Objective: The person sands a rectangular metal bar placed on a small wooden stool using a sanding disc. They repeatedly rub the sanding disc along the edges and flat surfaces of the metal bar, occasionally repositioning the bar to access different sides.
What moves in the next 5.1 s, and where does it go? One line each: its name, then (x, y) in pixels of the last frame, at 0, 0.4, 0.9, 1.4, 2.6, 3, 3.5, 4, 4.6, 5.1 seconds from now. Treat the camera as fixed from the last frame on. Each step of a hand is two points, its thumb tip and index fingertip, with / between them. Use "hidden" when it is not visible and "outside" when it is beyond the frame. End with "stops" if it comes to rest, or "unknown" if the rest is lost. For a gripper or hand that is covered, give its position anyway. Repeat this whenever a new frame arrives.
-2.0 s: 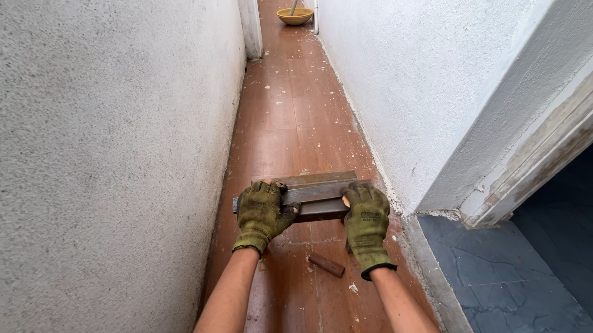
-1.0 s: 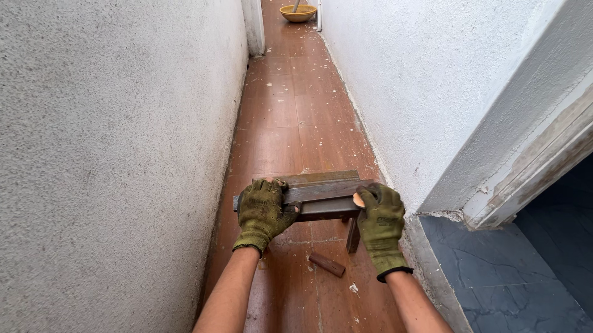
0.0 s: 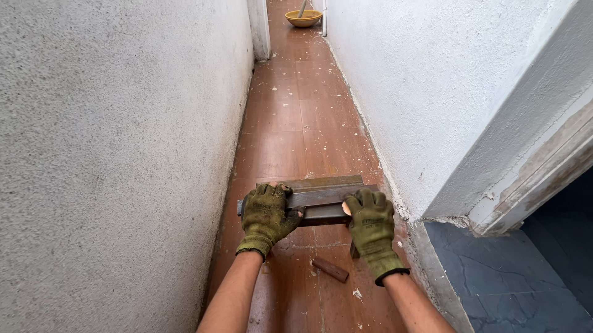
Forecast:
orange sanding disc: (347, 208) (356, 204) (350, 205) (344, 205) (355, 203) (361, 196) (369, 197) (382, 189) (358, 198) (354, 198)
right hand: (363, 209)/(352, 192) (367, 211)/(355, 192) (364, 210)/(356, 192) (362, 214)/(352, 195) (361, 209)/(351, 192) (361, 212)/(356, 191) (367, 207)/(364, 188) (386, 201)/(382, 183) (362, 204)/(351, 187) (359, 203)/(347, 188)

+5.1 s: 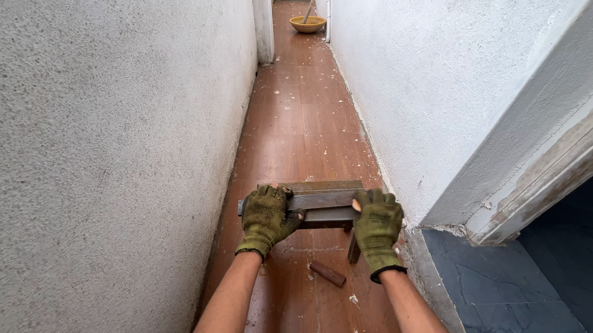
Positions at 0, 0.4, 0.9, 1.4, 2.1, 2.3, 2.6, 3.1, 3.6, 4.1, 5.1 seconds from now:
orange sanding disc: (357, 205) (346, 204) (341, 211) (335, 210) (350, 203) (361, 197) (366, 200) (370, 204) (351, 209) (346, 209) (337, 206)
right hand: (362, 210)/(351, 195) (357, 213)/(347, 197) (356, 212)/(346, 196) (351, 212)/(341, 200) (358, 211)/(350, 195) (359, 210)/(351, 193) (365, 214)/(357, 196) (371, 213)/(367, 193) (362, 220)/(359, 202) (352, 223)/(348, 202) (348, 219)/(341, 200)

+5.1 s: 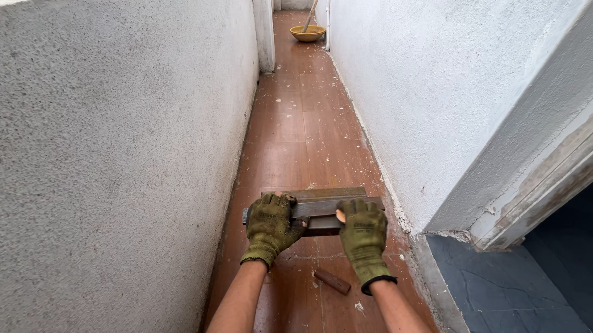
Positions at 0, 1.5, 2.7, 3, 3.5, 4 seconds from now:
orange sanding disc: (341, 216) (356, 214) (327, 218) (325, 219) (298, 228) hidden
left hand: (303, 223)/(292, 202) (295, 220)/(291, 203) (290, 192)/(296, 191) (286, 206)/(292, 193) (276, 215)/(290, 203) (274, 215)/(278, 206)
right hand: (353, 229)/(345, 210) (356, 225)/(354, 203) (333, 233)/(333, 211) (335, 232)/(328, 211) (305, 229)/(301, 215) (297, 233)/(294, 214)

